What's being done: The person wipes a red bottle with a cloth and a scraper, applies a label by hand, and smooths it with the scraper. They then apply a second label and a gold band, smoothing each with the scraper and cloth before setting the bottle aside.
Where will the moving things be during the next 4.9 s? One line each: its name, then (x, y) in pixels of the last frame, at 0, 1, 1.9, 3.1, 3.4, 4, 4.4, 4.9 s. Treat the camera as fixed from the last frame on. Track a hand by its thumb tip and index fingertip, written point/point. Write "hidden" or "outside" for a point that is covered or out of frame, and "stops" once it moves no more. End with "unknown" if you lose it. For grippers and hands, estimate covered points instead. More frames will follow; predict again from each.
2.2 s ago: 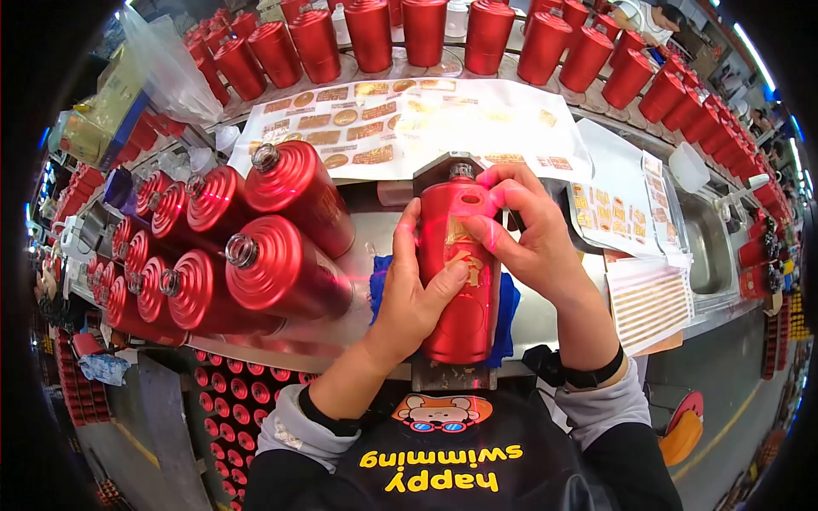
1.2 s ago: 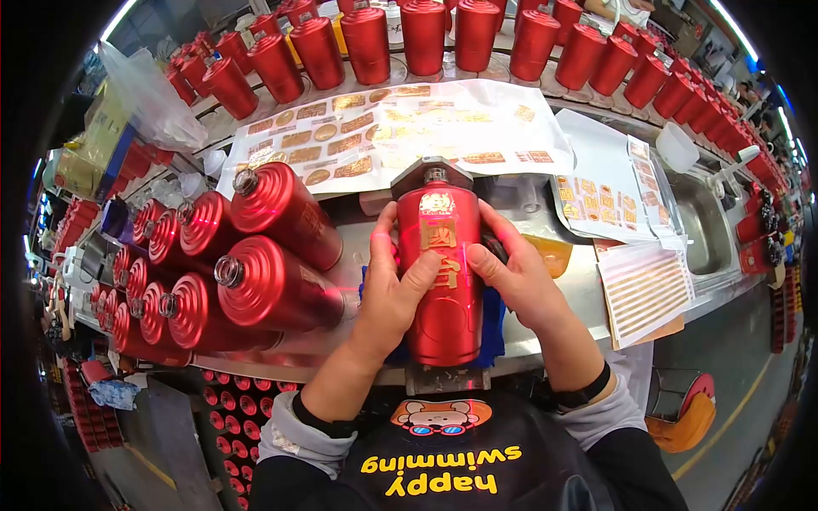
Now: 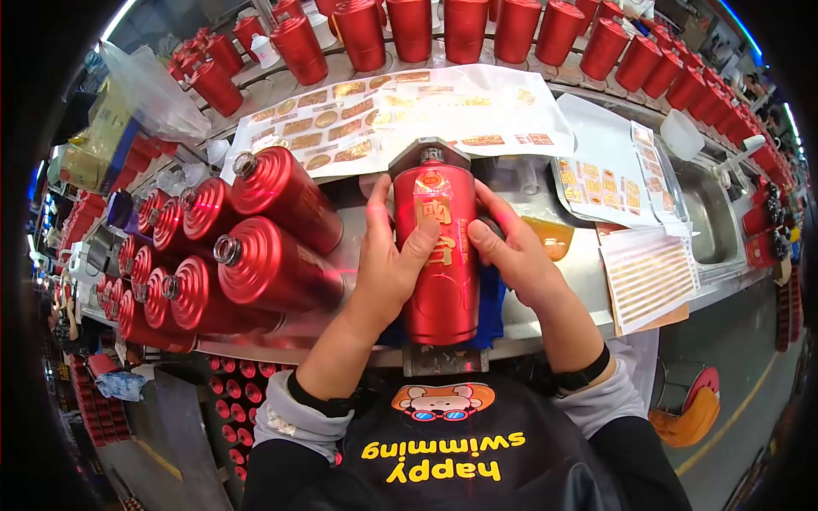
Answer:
green scraper: hidden (490, 187) (507, 199) (463, 184) (452, 181) (485, 168) (517, 222) (591, 192)
left hand: (430, 217)/(392, 182) (429, 192)/(403, 161) (459, 263)/(434, 177) (461, 342)/(391, 251) (454, 338)/(391, 253) (455, 339)/(401, 251) (456, 261)/(450, 187) (463, 262)/(462, 205)
right hand: (469, 224)/(471, 187) (485, 164)/(480, 148) (506, 214)/(492, 166) (425, 210)/(409, 196) (461, 229)/(449, 210) (462, 188)/(463, 164) (511, 216)/(517, 201) (591, 174)/(585, 147)

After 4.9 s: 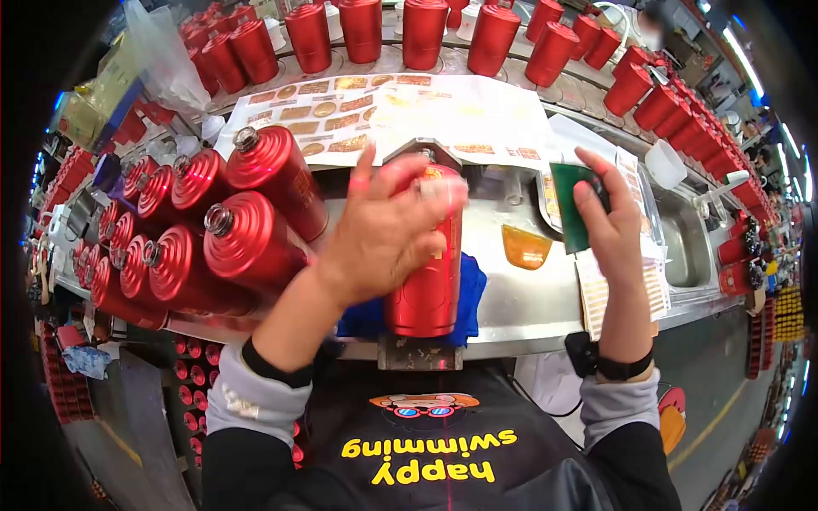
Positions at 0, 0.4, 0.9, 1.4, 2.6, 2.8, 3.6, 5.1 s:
green scraper: (575, 204) hidden hidden hidden (506, 292) (504, 291) (505, 286) hidden
gold band label with round medallion: hidden hidden (477, 95) (454, 80) (424, 289) (420, 290) (423, 290) (576, 159)
left hand: (453, 254)/(454, 203) (441, 327)/(455, 275) (431, 326)/(453, 278) (423, 276)/(432, 228) (364, 286)/(369, 281) (355, 289)/(362, 283) (355, 289)/(366, 283) (357, 252)/(362, 258)
right hand: (577, 188)/(574, 163) (512, 115)/(488, 117) (479, 94)/(491, 85) (483, 47)/(488, 42) (473, 292)/(480, 299) (469, 291)/(478, 299) (470, 285)/(479, 294) (587, 161)/(597, 161)

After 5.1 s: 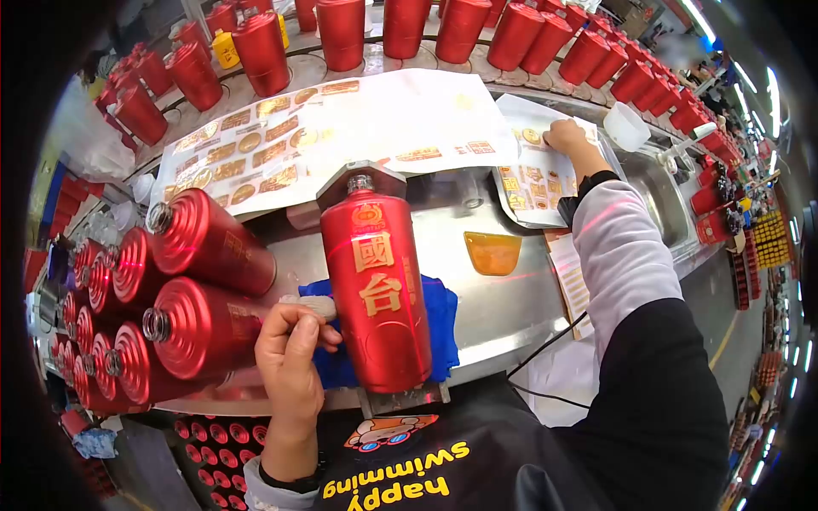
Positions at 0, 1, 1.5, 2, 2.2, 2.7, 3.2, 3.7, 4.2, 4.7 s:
green scraper: hidden (500, 324) (489, 318) (483, 317) (484, 317) hidden hidden hidden hidden hidden
gold band label with round medallion: (532, 137) (386, 378) (389, 340) (390, 338) (390, 338) (391, 338) (390, 337) (388, 338) (387, 335) (381, 336)
left hand: (307, 317)/(315, 319) (359, 380)/(356, 379) (359, 344)/(350, 345) (361, 338)/(348, 342) (361, 339)/(348, 343) (367, 341)/(345, 344) (367, 340)/(345, 341) (383, 355)/(338, 334) (382, 343)/(320, 292) (411, 387)/(332, 298)
right hand: (544, 138)/(554, 135) (454, 342)/(477, 337) (452, 323)/(464, 325) (449, 321)/(459, 324) (447, 321)/(456, 324) (442, 319)/(445, 318) (424, 336)/(447, 324) (423, 335)/(443, 324) (423, 335)/(434, 319) (425, 338)/(435, 323)

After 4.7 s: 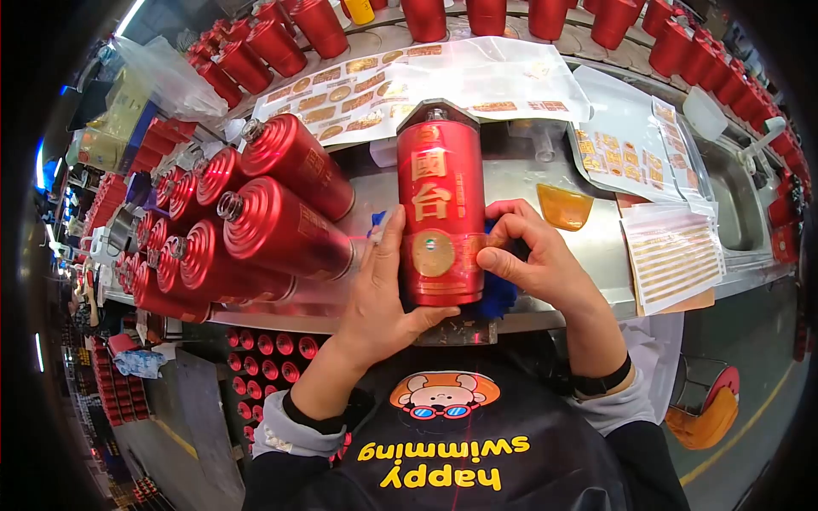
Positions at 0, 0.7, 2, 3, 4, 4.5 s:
green scraper: hidden (516, 246) (524, 246) (512, 250) (536, 234) hidden
gold band label with round medallion: (437, 254) (451, 251) (460, 251) (442, 253) (441, 253) (421, 252)
left hand: (458, 312)/(395, 207) (467, 251)/(398, 169) (462, 244)/(400, 171) (452, 296)/(396, 195) (394, 255)/(395, 249) (386, 255)/(381, 258)
right hand: (479, 259)/(493, 253) (483, 252)/(488, 252) (489, 247)/(496, 248) (514, 239)/(517, 217) (538, 221)/(527, 180) (423, 255)/(482, 173)

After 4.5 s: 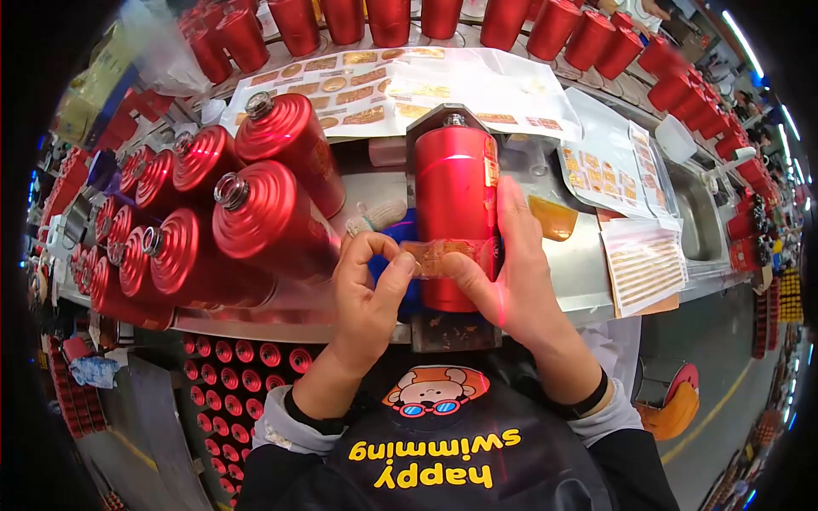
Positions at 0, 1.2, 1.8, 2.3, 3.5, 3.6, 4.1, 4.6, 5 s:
green scraper: hidden hidden hidden (493, 290) (515, 259) (515, 259) (487, 290) (484, 273) (487, 340)
gold band label with round medallion: (444, 258) (442, 259) (463, 258) (454, 257) (463, 256) stops
left hand: (405, 259)/(397, 263) (411, 257)/(405, 261) (458, 317)/(440, 251) (451, 312)/(400, 235) (436, 241)/(416, 202) (439, 245)/(411, 201) (473, 317)/(444, 221) (470, 309)/(414, 217) (469, 305)/(413, 217)
right hand: (446, 261)/(508, 184) (453, 257)/(503, 184) (484, 236)/(501, 183) (490, 295)/(480, 275) (509, 242)/(515, 227) (510, 241)/(516, 228) (498, 318)/(481, 292) (486, 322)/(460, 299) (475, 335)/(463, 314)

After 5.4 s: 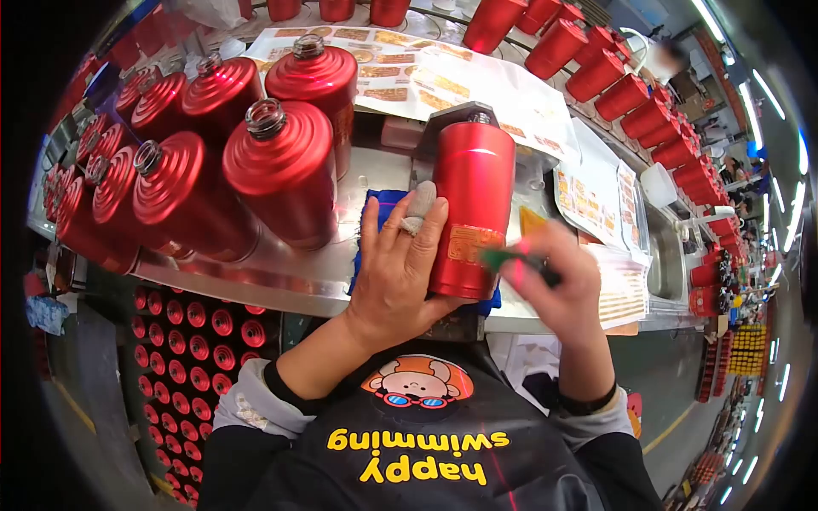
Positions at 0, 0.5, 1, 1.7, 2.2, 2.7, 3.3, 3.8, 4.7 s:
red bottle with gold characters: (470, 208) (472, 208) (477, 208) (485, 211) (485, 211) (483, 209) (495, 211) stops
green scraper: (515, 262) (518, 256) (522, 258) (518, 265) (523, 266) (528, 265) (528, 272) (530, 270) (539, 271)
gold band label with round medallion: (474, 245) (472, 246) (488, 250) (477, 248) (477, 248) (477, 248) (495, 250) (504, 254) (494, 250)
left hand: (463, 299)/(438, 200) (465, 296)/(454, 208) (463, 289)/(483, 232) (466, 290)/(472, 215) (471, 290)/(516, 260) (456, 294)/(459, 231) (474, 251)/(488, 215) (493, 236)/(510, 227) (480, 234)/(498, 214)
right hand: (500, 280)/(508, 259) (522, 230)/(515, 230) (527, 235)/(522, 235) (530, 245)/(523, 245) (532, 244)/(523, 242) (540, 243)/(532, 241) (533, 251)/(531, 240) (531, 253)/(524, 240) (510, 266)/(514, 250)

